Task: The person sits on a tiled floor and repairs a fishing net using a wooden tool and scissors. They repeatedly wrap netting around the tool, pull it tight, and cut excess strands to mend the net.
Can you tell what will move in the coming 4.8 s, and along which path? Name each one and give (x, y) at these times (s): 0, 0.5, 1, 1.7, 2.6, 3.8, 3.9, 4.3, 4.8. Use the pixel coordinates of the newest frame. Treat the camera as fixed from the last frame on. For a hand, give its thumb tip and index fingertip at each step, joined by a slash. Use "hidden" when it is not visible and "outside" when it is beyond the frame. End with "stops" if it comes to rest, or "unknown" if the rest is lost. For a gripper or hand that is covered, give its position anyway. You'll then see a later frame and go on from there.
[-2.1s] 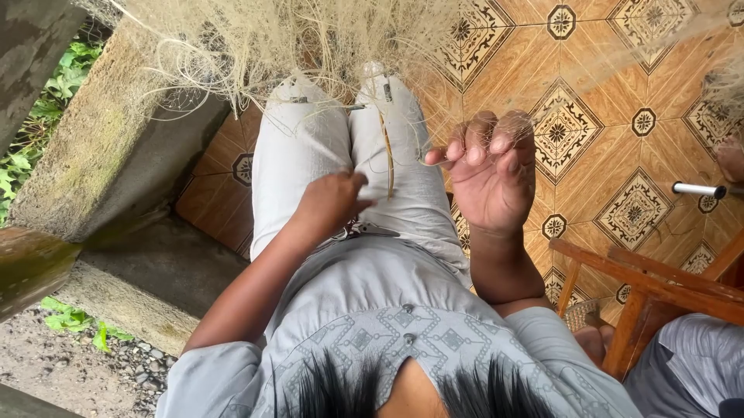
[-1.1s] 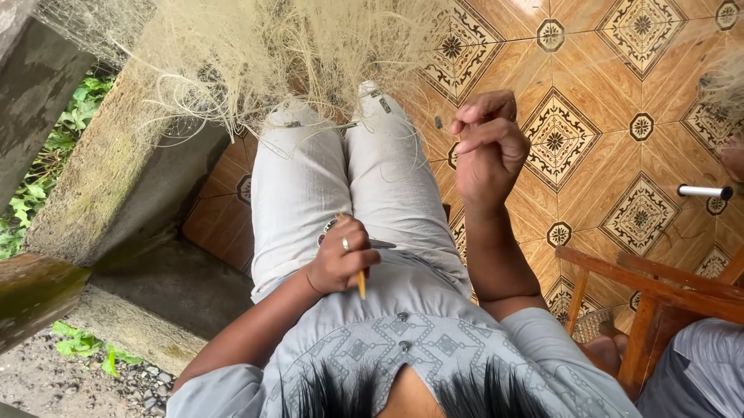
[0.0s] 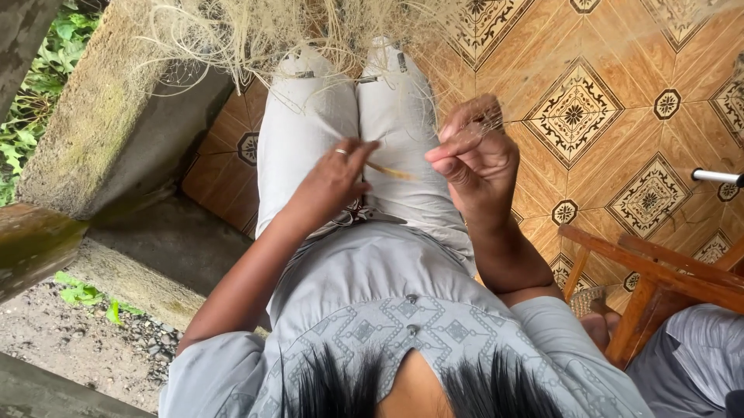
wooden netting needle: (381, 170) (376, 162) (376, 162) hidden hidden (388, 146) (386, 148) (374, 199) (413, 40)
metal scissors: (363, 212) (363, 230) (377, 316) (424, 233) (415, 200) (380, 231) stops
pale nylon fishing net: (296, 29) (302, 10) outside outside outside (296, 13) (296, 10) outside outside
left hand: (364, 187)/(376, 142) (339, 215)/(346, 212) (375, 229)/(374, 192) (380, 198)/(388, 176) (373, 197)/(385, 171) (381, 156)/(387, 132) (388, 158)/(396, 133) (394, 205)/(398, 210) (435, 120)/(463, 36)
right hand: (440, 160)/(432, 153) (467, 157)/(450, 150) (482, 162)/(465, 161) (474, 168)/(466, 159) (469, 171)/(456, 161) (500, 162)/(488, 158) (502, 162)/(490, 160) (579, 148)/(534, 137) (549, 177)/(502, 172)

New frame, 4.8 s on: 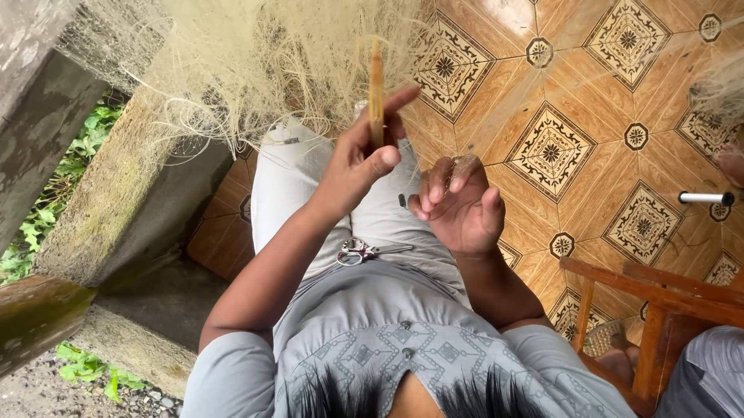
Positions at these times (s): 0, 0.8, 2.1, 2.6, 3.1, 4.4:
wooden netting needle: (377, 99) (315, 109) (329, 125) (357, 122) (360, 125) (382, 152)
pale nylon fishing net: (279, 64) (275, 79) (273, 63) (265, 52) (263, 49) (244, 38)
left hand: (392, 152)/(411, 92) (355, 130)/(357, 114) (363, 133)/(362, 132) (386, 132)/(384, 134) (388, 135)/(385, 138) (405, 151)/(397, 149)
right hand: (494, 190)/(457, 190) (487, 149)/(461, 140) (486, 141)/(502, 125) (511, 152)/(480, 100) (514, 122)/(514, 119) (458, 144)/(463, 116)

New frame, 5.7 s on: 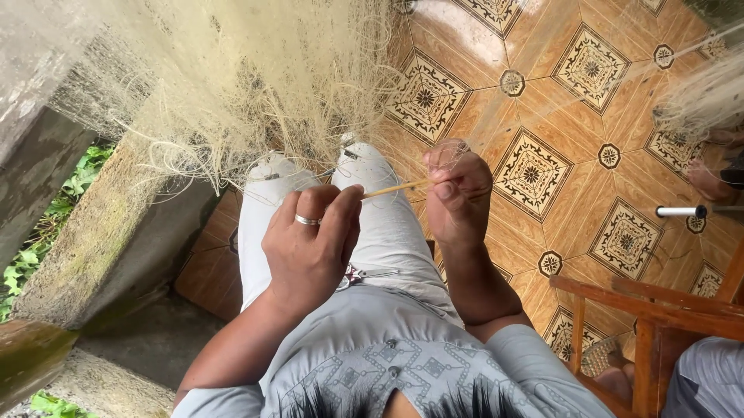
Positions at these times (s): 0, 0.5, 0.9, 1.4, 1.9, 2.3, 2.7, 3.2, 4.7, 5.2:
wooden netting needle: (379, 192) (393, 194) (450, 209) (459, 274) (460, 262) (457, 254) (439, 240) (427, 245) (383, 190) (401, 192)
pale nylon fishing net: (250, 79) (253, 81) (248, 92) (239, 96) (240, 93) (249, 87) stops
left hand: (347, 198)/(359, 188) (355, 194)/(371, 192) (437, 203)/(447, 207) (462, 275)/(473, 292) (464, 250)/(474, 248) (452, 233)/(463, 231) (440, 238)/(450, 220) (421, 242)/(443, 222) (417, 195)/(419, 172) (436, 184)/(430, 169)
right hand: (439, 186)/(443, 182) (429, 195)/(430, 188) (409, 200)/(418, 193) (403, 185)/(410, 178) (469, 158)/(440, 165) (462, 163)/(438, 164) (448, 168)/(442, 166) (447, 177)/(447, 174) (427, 183)/(422, 181) (444, 180)/(437, 175)

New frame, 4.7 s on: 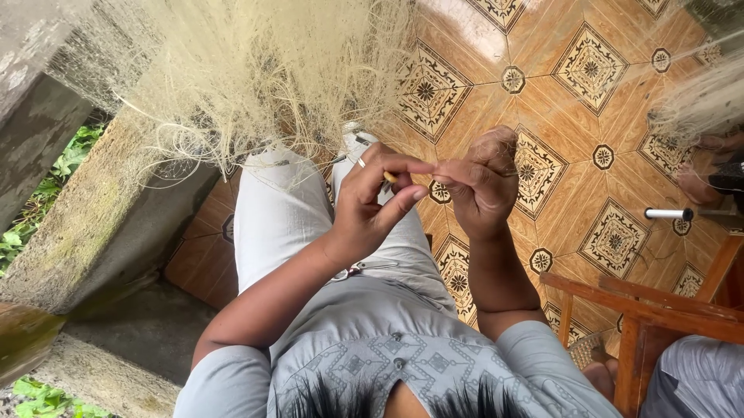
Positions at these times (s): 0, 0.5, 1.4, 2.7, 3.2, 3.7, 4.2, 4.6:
wooden netting needle: (389, 179) (408, 181) (420, 204) (435, 213) (423, 225) (413, 221) (390, 209) (383, 177)
left hand: (425, 185)/(427, 163) (445, 175)/(439, 159) (434, 175)/(449, 165) (412, 165)/(445, 157) (403, 167)/(440, 168) (412, 188)/(438, 168) (389, 218)/(402, 160) (363, 179)/(370, 168)
right hand: (435, 174)/(429, 172) (451, 172)/(443, 166) (451, 175)/(452, 178) (471, 160)/(449, 152) (451, 171)/(444, 165) (433, 174)/(441, 170) (440, 176)/(438, 172) (442, 183)/(445, 178)

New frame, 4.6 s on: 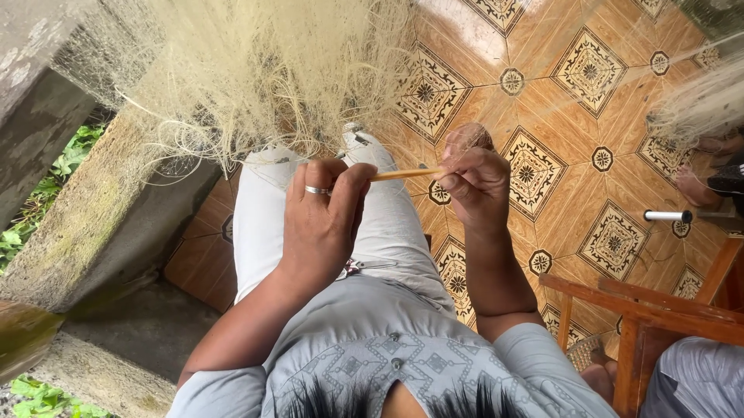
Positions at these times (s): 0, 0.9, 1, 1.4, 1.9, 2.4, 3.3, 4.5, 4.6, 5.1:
wooden netting needle: (384, 176) (440, 183) (429, 179) (427, 168) (469, 250) (388, 259) (365, 194) (387, 185) (386, 185) (388, 192)
pale nylon fishing net: (256, 72) (252, 81) (250, 83) (254, 88) (245, 88) (249, 86) (256, 87) (258, 83) stops
left hand: (363, 178)/(371, 167) (428, 175)/(441, 174) (433, 192)/(443, 191) (433, 215)/(452, 165) (482, 299)/(479, 288) (398, 262)/(401, 241) (386, 190)/(379, 180) (367, 188)/(383, 182) (367, 188)/(383, 182) (376, 194)/(393, 188)
right hand: (442, 183)/(445, 178) (413, 172)/(415, 172) (420, 167)/(425, 170) (427, 165)/(422, 159) (427, 164)/(421, 165) (447, 161)/(442, 160) (448, 168)/(443, 170) (456, 178)/(447, 180) (453, 179)/(446, 180) (441, 182)/(435, 184)

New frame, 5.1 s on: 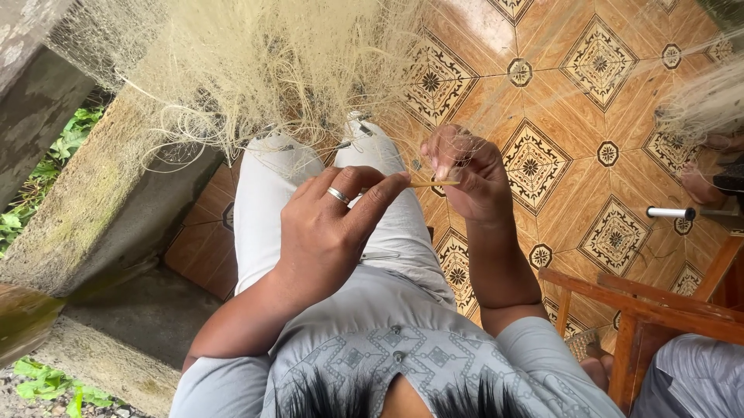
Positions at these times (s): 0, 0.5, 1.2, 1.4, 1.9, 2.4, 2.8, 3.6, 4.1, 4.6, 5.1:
wooden netting needle: (395, 186) (389, 185) (416, 237) (430, 251) (450, 263) (408, 234) (331, 225) (393, 169) (403, 183) (390, 174) (433, 250)
left hand: (382, 188)/(400, 182) (372, 190)/(389, 181) (420, 233)/(422, 210) (432, 238)/(435, 244) (453, 253)/(458, 257) (458, 263)/(426, 202) (365, 222)/(386, 198) (372, 167)/(404, 154) (422, 170)/(441, 150) (425, 171)/(422, 155) (469, 260)/(463, 240)
right hand: (449, 175)/(442, 177) (459, 162)/(448, 163) (460, 141)/(461, 137) (457, 144)/(456, 141) (457, 143)/(456, 140) (466, 138)/(463, 134) (460, 139)/(461, 139) (459, 151)/(458, 151) (448, 156)/(454, 156) (455, 155)/(453, 155) (456, 149)/(447, 150)

